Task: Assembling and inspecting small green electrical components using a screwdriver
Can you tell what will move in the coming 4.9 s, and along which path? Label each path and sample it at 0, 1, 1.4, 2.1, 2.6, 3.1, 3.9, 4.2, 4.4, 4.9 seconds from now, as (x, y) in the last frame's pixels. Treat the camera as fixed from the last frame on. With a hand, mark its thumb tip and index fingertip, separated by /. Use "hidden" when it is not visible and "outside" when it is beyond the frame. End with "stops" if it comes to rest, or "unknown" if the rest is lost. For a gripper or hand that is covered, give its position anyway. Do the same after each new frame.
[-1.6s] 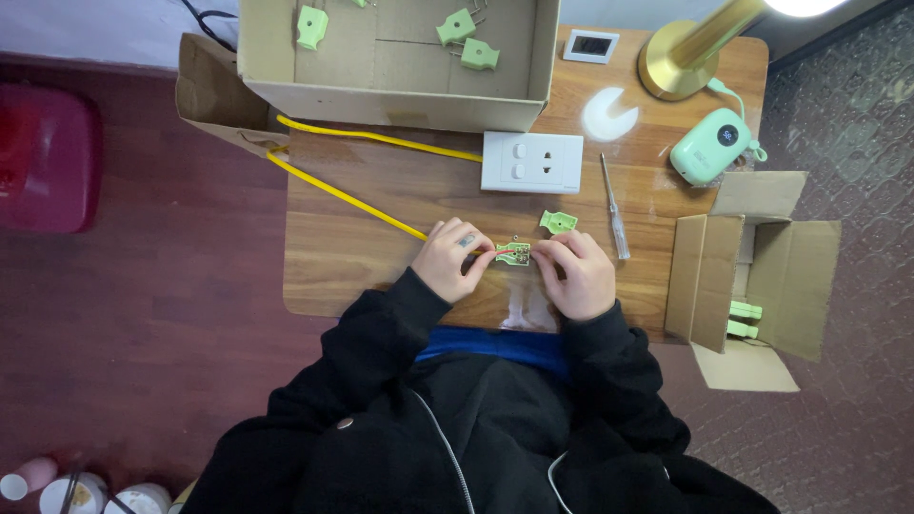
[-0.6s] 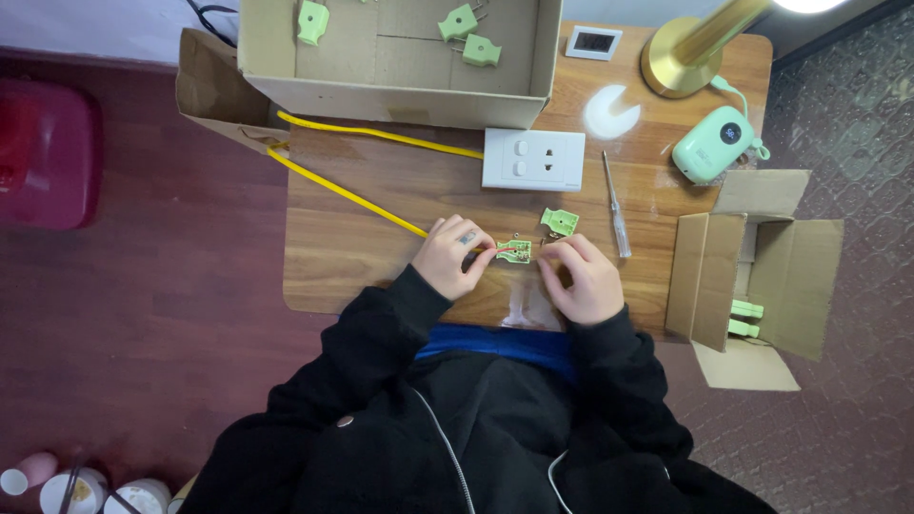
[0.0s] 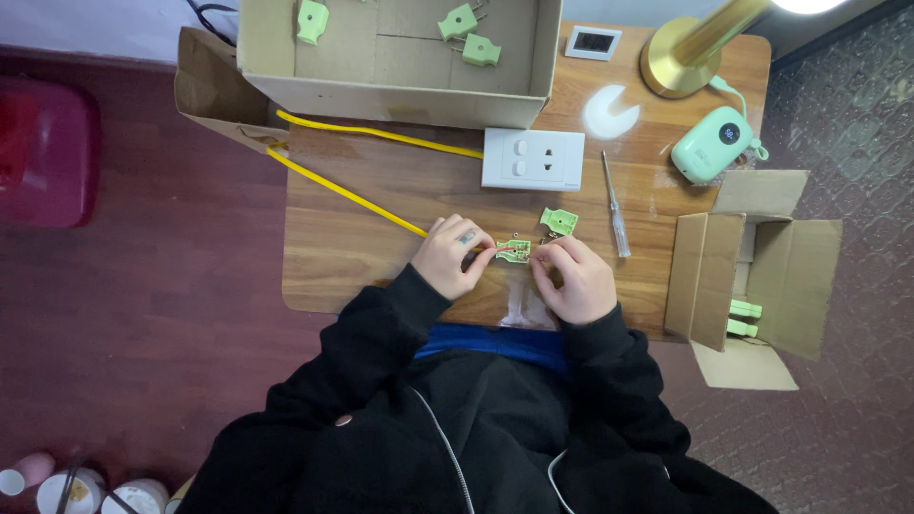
yellow cable: (350, 196) (349, 196) (350, 196) (358, 196) (372, 192) stops
left hand: (493, 251)/(489, 251) (491, 251)/(488, 252) (483, 258)/(483, 257) (473, 248)/(489, 244) (513, 210)/(518, 207) (501, 228)/(505, 221) (511, 265)/(508, 240) stops
right hand: (535, 260)/(535, 259) (561, 251)/(561, 252) (532, 261)/(533, 241) (528, 262)/(533, 242) (529, 265)/(531, 244) (533, 265)/(534, 241) (540, 257)/(540, 254) stops

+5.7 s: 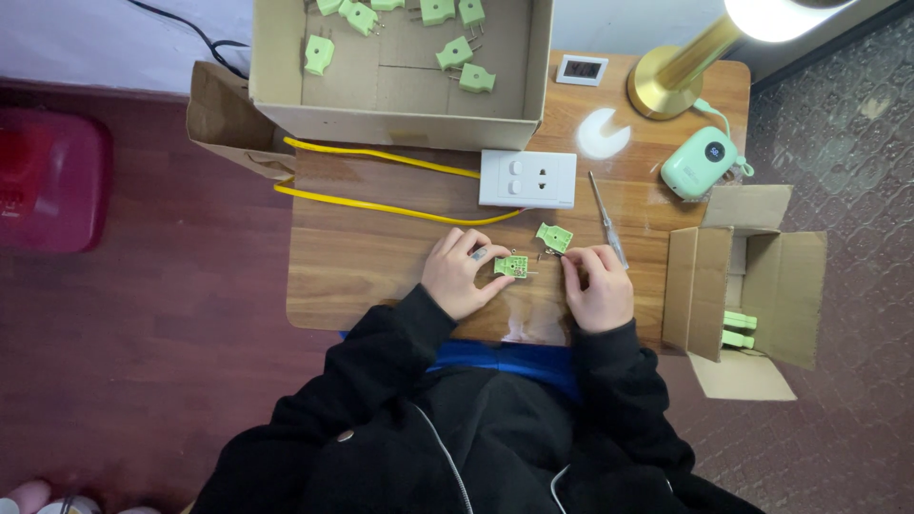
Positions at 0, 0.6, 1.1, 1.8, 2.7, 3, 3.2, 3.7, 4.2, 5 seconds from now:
green plug cover: (554, 237) (554, 237) (552, 237) (552, 235) (562, 239) (562, 239) (563, 241) (517, 264) stops
metal plug prong: (553, 254) (534, 261) (531, 263) (531, 262) (531, 262) (532, 262) (532, 262) hidden hidden hidden
left hand: (510, 278)/(504, 256) (510, 279)/(504, 256) (510, 279)/(504, 256) (510, 280)/(505, 256) (510, 279)/(506, 256) (510, 278)/(507, 254) (511, 279)/(507, 252) (506, 281)/(508, 248) (506, 282)/(507, 251) (504, 280)/(508, 274)
right hand: (566, 259)/(568, 259) (538, 261)/(540, 263) (551, 253)/(556, 240) (554, 252)/(561, 235) (571, 251)/(575, 233) (563, 253)/(576, 231) (562, 254)/(575, 232) (522, 280)/(521, 253) (520, 278)/(517, 255) (525, 281)/(524, 271)

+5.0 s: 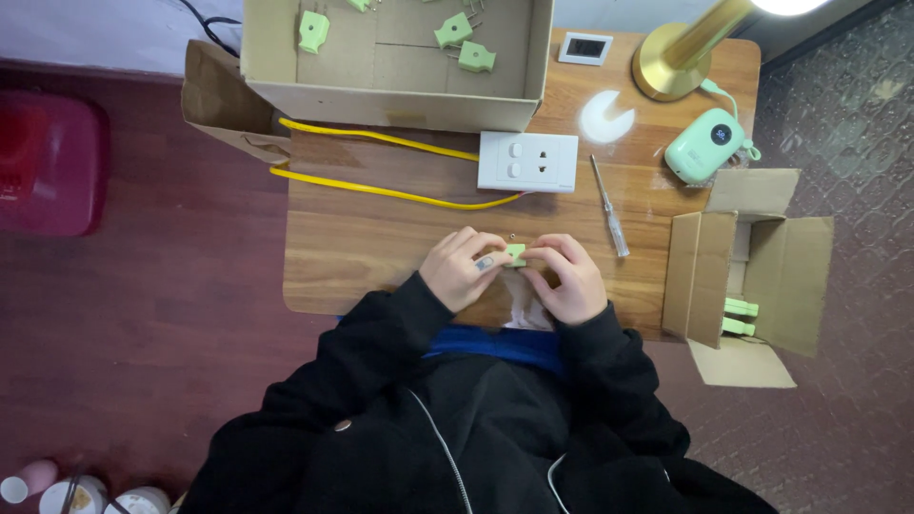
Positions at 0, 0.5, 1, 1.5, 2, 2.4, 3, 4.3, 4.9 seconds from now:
green plug body: (514, 257) (510, 259) (511, 259) (514, 257) (516, 258) (515, 257) (510, 228) (520, 229) (509, 221)
left hand: (502, 265)/(506, 259) (512, 236)/(504, 234) (516, 237)/(506, 231) (515, 262)/(505, 251) (512, 270)/(510, 256) (506, 267)/(503, 256) (496, 241)/(506, 218) (512, 243)/(516, 228) (500, 230)/(507, 219)
right hand: (523, 267)/(523, 256) (521, 265)/(525, 241) (521, 266)/(525, 245) (520, 265)/(526, 244) (520, 264)/(526, 243) (521, 265)/(526, 243) (550, 242)/(547, 239) (525, 238)/(532, 241) (614, 227)/(628, 226)

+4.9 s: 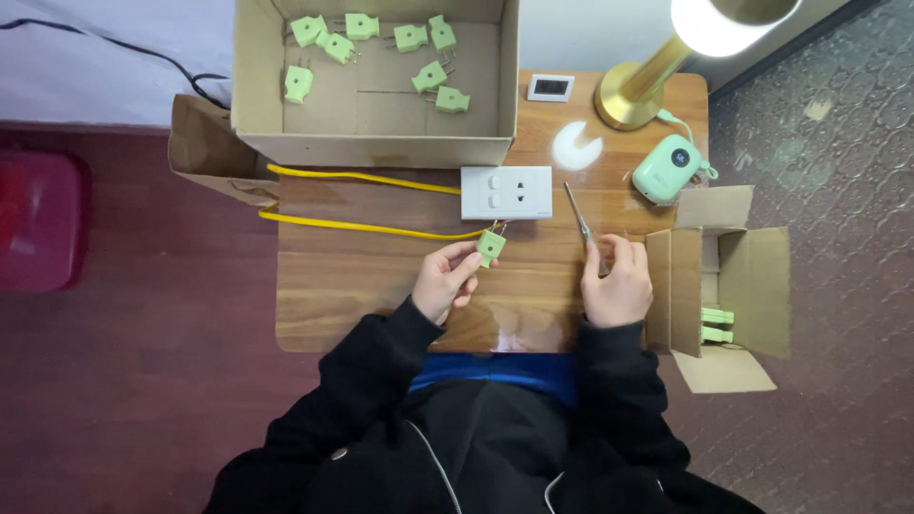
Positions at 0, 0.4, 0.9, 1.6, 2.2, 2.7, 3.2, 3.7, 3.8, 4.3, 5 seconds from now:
clear-handled screwdriver: (584, 230) (589, 233) (543, 275) stops
right hand: (588, 246)/(601, 244) (590, 247)/(604, 254) (558, 289)/(555, 281) (548, 285)/(547, 278) (548, 281)/(543, 265) (548, 285)/(546, 274) (550, 284)/(552, 269) (556, 283)/(540, 274) (553, 283)/(556, 278) (557, 279)/(544, 271) (552, 270)/(565, 294)

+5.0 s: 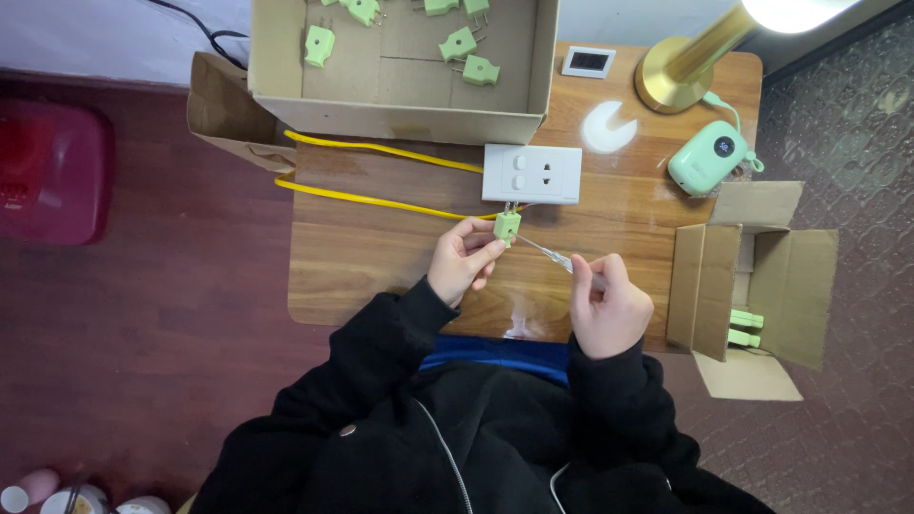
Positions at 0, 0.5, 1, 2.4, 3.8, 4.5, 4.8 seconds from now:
green plug body: (507, 227) (506, 226) (506, 227) (507, 230) (505, 223) (514, 230) (612, 213)
clear-handled screwdriver: (560, 260) (563, 259) (569, 262) (574, 259) (605, 232) (580, 191) (580, 191)
left hand: (506, 242)/(503, 228) (506, 242)/(502, 230) (507, 243)/(502, 231) (505, 245)/(502, 234) (502, 239)/(500, 226) (517, 231)/(515, 215) (609, 218)/(609, 203)
right hand: (576, 259)/(587, 285) (573, 264)/(581, 268) (568, 265)/(576, 268) (578, 273)/(580, 272) (605, 245)/(618, 240) (575, 210)/(577, 204) (535, 210)/(547, 195)

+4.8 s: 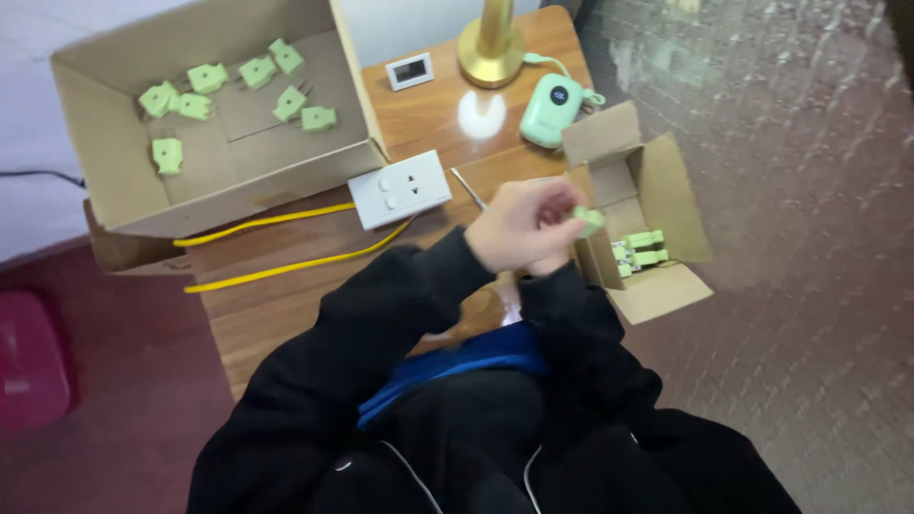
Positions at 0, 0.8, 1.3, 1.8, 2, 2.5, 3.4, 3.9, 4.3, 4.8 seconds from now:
clear-handled screwdriver: (473, 194) (473, 194) (473, 194) (473, 194) (473, 194) (473, 194) (473, 194) (473, 194) (582, 217) (548, 231)
green two-pin plug: (167, 156) (167, 156) (167, 156) (167, 156) hidden hidden (493, 219) (491, 223) (477, 219) (476, 218)
left hand: (585, 226)/(584, 212) (572, 189)/(575, 190) (595, 187)/(594, 189) (453, 125)/(453, 125) (351, 77)/(340, 76) (342, 90)/(334, 79) (502, 252)/(513, 220) (503, 260)/(499, 226) (500, 253)/(490, 232) (501, 252)/(488, 235)
right hand: (521, 222)/(531, 208) (572, 252)/(578, 242) (547, 207)/(550, 197) (574, 221)/(574, 216) (598, 239)/(598, 233) (611, 260)/(609, 255) (605, 229)/(604, 224) (592, 230)/(596, 222) (587, 234)/(601, 239) (550, 223)/(565, 223)

